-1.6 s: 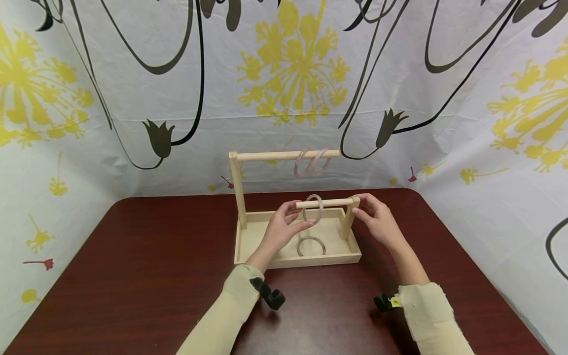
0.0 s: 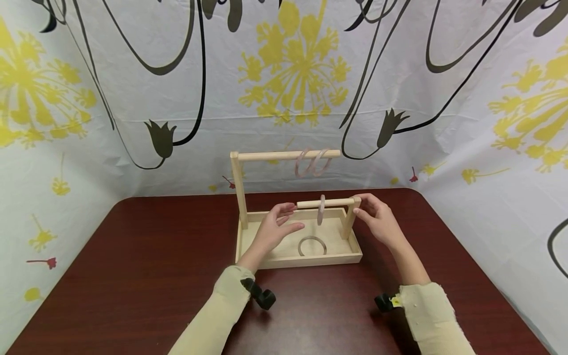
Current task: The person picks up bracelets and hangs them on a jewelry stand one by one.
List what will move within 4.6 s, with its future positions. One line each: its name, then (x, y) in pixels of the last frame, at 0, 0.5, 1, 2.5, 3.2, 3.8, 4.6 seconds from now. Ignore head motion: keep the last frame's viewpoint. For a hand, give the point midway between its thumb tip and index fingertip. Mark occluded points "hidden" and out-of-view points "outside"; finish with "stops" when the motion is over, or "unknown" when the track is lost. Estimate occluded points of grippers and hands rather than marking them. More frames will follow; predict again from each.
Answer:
translucent grayish-mauve bangle: (312, 247) (312, 247) (312, 247) (312, 247) (299, 243) (289, 242) (287, 242)
left hand: (303, 214) (303, 220) (306, 229) (311, 246) (299, 241) (290, 242) (293, 243)

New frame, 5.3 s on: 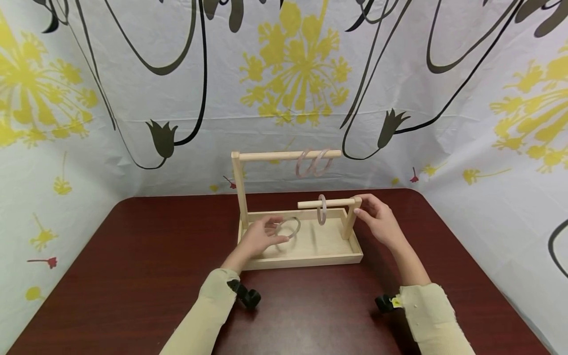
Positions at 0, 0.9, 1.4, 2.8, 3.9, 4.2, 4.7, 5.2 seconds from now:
translucent grayish-mauve bangle: (288, 229) (285, 221) (287, 214) (297, 210) (303, 210) stops
left hand: (291, 228) (290, 221) (292, 214) (302, 211) stops

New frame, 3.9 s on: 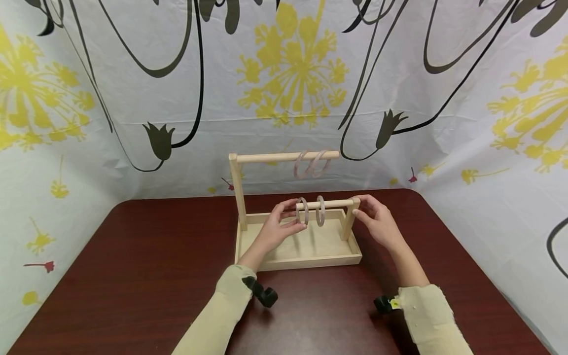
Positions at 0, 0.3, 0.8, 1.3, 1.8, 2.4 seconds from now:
left hand: (307, 212) (307, 212) (305, 212) (304, 213) (299, 213) (291, 216)

